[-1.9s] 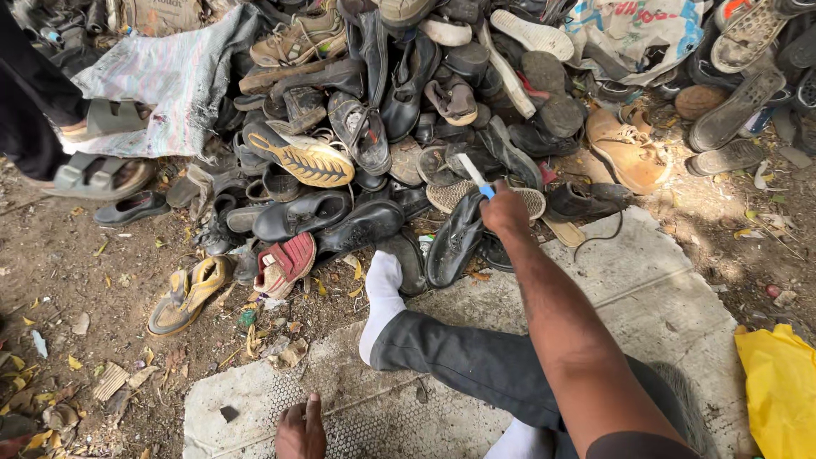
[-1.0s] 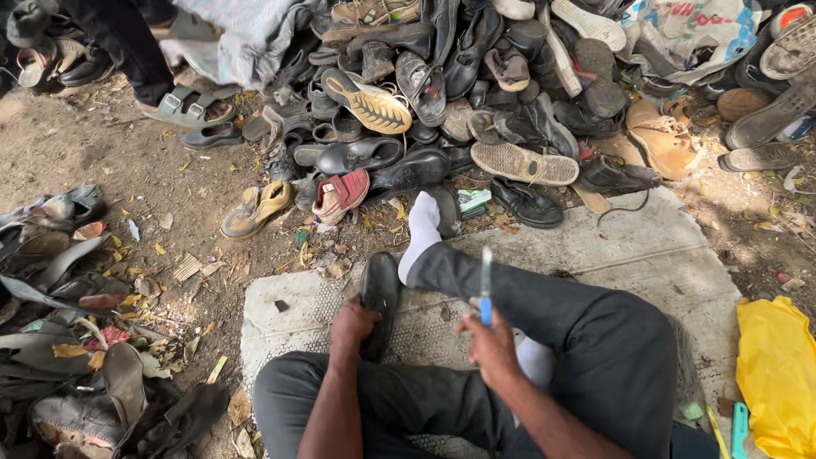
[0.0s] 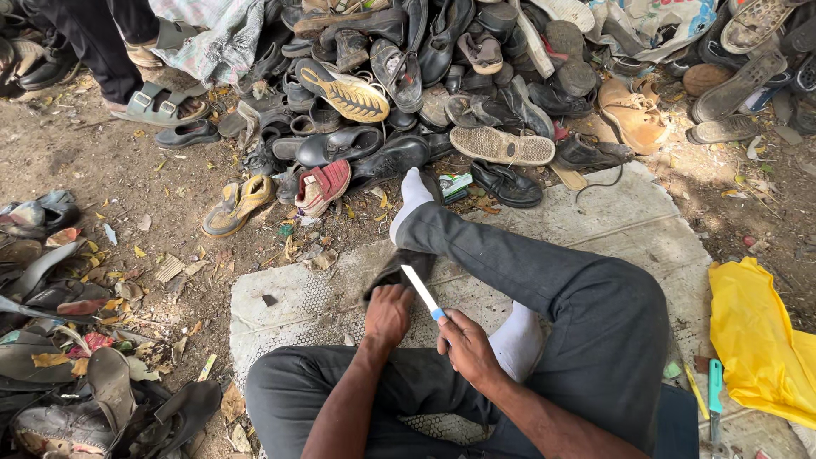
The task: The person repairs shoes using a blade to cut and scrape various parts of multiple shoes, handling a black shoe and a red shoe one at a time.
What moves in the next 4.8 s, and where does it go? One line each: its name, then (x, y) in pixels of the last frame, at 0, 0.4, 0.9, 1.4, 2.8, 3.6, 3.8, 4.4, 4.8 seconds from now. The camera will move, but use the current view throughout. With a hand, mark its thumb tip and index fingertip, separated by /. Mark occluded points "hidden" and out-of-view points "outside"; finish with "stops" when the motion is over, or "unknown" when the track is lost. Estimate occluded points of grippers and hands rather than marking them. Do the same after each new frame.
knife with blue handle: (428, 301) (434, 305) (407, 300) (407, 306) (412, 329) (396, 347) (400, 351) (419, 335) (431, 325)
black leather slip-on shoe: (398, 275) (398, 282) (393, 285) (392, 286) (393, 291) (399, 292) (403, 293) (399, 261) (401, 266)
left hand: (398, 302)/(402, 291) (393, 302)/(389, 300) (392, 310)/(392, 307) (391, 312)/(390, 307) (388, 303)/(385, 297) (390, 301)/(385, 294) (395, 301)/(388, 294) (416, 284)/(412, 279) (433, 310)/(423, 308)
right hand: (443, 322)/(433, 321) (445, 318)/(448, 311) (421, 316)/(422, 310) (421, 325)/(420, 309) (416, 337)/(416, 335) (401, 353)/(399, 353) (403, 364)/(404, 364) (426, 337)/(428, 343) (428, 327)/(426, 331)

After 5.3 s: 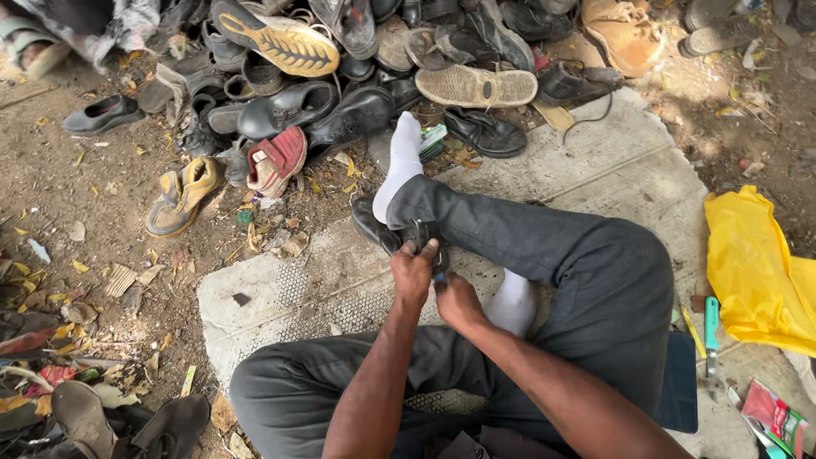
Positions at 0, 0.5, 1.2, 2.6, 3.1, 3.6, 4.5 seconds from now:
knife with blue handle: (439, 273) (432, 274) (423, 276) (425, 304) (424, 265) (419, 258) (430, 326)
black leather slip-on shoe: (393, 229) (401, 233) (402, 238) (375, 262) (383, 254) (388, 255) (382, 261)
left hand: (432, 243)/(432, 251) (413, 218)/(412, 216) (406, 264)/(410, 261) (387, 246)/(383, 256) (402, 233)/(385, 237) (391, 234)/(384, 240) (352, 239)/(365, 246)
right hand: (441, 293)/(441, 288) (423, 291)/(428, 290) (423, 284)/(427, 283) (425, 310)/(425, 309) (429, 273)/(433, 272) (421, 267)/(422, 267) (433, 340)/(437, 340)

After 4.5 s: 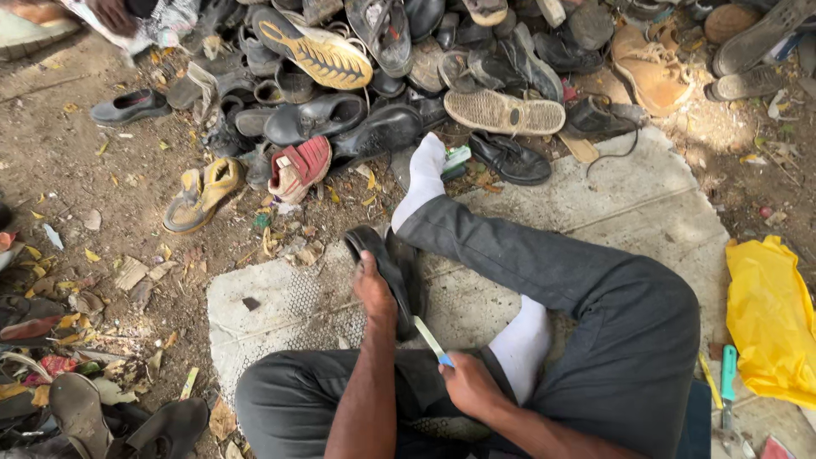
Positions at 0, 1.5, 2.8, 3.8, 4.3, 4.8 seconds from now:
knife with blue handle: (437, 349) (441, 304) (366, 247) (394, 322) (436, 272) (433, 285)
black leather slip-on shoe: (393, 278) (397, 288) (383, 300) (402, 278) (402, 278) (410, 284)
black leather shoe upper: hidden hidden hidden (327, 330) (259, 319) hidden
dark shoe insole: hidden hidden hidden (403, 281) (403, 281) (395, 259)
left hand: (364, 253)/(376, 260) (369, 265)/(348, 269) (368, 268)/(356, 270) (346, 308)/(337, 318) (223, 305)/(215, 323) (407, 279)/(376, 274)
right hand: (439, 364)/(443, 364) (444, 326)/(444, 304) (386, 266)/(377, 248) (415, 337)/(395, 318) (453, 297)/(446, 281) (444, 301)/(434, 282)

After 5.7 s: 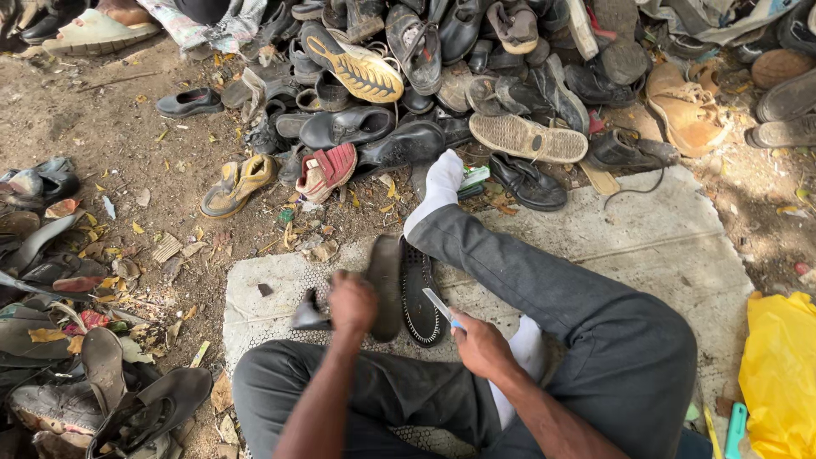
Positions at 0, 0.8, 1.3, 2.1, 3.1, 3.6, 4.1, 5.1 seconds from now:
knife with blue handle: (446, 314) (483, 331) (777, 172) (590, 168) (455, 245) (415, 303) (410, 302) (406, 304)
black leather slip-on shoe: (420, 293) (440, 309) (779, 54) hidden hidden hidden hidden hidden
black lace-up shoe: (528, 182) (528, 182) (528, 182) (533, 165) (405, 273) stops
left hand: (363, 284)/(355, 281) (318, 279)/(306, 270) (342, 277)/(331, 269) (353, 274)/(344, 270) (388, 302)/(378, 290) (386, 297)/(384, 289) (392, 300)/(389, 298) (394, 295)/(389, 289)
right hand: (454, 330)/(452, 307) (467, 347)/(476, 349) (697, 155)/(690, 154) (553, 180)/(569, 183) (456, 261)/(463, 259) (421, 317)/(426, 305) (428, 327)/(425, 301) (409, 316)/(412, 315)

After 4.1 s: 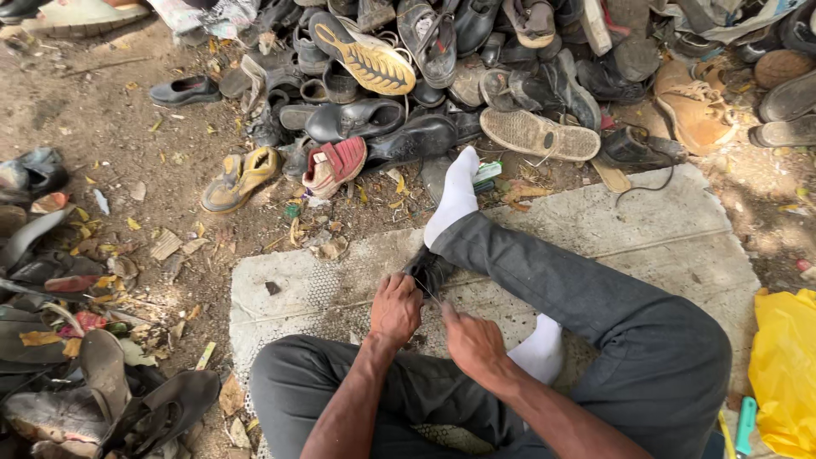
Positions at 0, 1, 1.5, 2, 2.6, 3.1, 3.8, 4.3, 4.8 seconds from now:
knife with blue handle: (437, 302) (431, 304) (446, 331) (467, 351) (452, 349) (465, 342) (462, 295) (449, 307) (457, 308)
black lace-up shoe: (425, 273) (430, 272) (446, 274) (460, 276) (460, 281) (469, 275) (405, 291) (407, 284) (410, 282)
left hand: (419, 300)/(416, 298) (419, 295)/(414, 289) (442, 295)/(438, 291) (466, 294)/(462, 291) (466, 291)/(463, 295) (469, 318)/(464, 307) (457, 280)/(451, 277) (447, 271)/(443, 272) (425, 242)/(425, 244)
right hand: (457, 328)/(452, 301) (435, 317)/(437, 315) (447, 341)/(443, 345) (464, 356)/(462, 357) (443, 349)/(437, 352) (457, 346)/(452, 348) (461, 302)/(464, 297) (446, 315)/(450, 316) (456, 315)/(454, 308)

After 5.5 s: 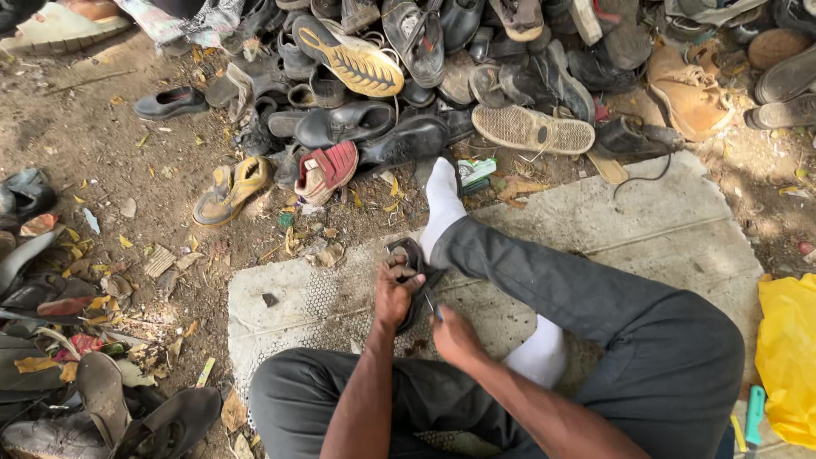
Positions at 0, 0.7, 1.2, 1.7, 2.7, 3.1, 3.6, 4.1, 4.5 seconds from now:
knife with blue handle: (435, 311) (440, 361) (459, 329) (453, 316) (440, 288) (437, 292) (433, 296) (435, 305) (424, 305)
black lace-up shoe: (407, 280) (413, 287) (426, 282) (436, 285) (417, 302) (413, 302) (412, 302) (410, 305) (400, 310)
left hand: (422, 278)/(410, 272) (433, 285)/(413, 275) (445, 286)/(415, 276) (439, 282)/(432, 296) (388, 284)/(377, 269) (420, 283)/(401, 275) (415, 276)/(406, 285) (406, 278)/(399, 288) (390, 282)/(380, 292)
right hand: (434, 317)/(438, 318) (437, 370)/(441, 366) (456, 332)/(457, 344) (446, 349)/(444, 360) (448, 301)/(447, 282) (436, 280)/(432, 268) (446, 313)/(438, 293) (445, 322)/(442, 310) (438, 328)/(434, 315)

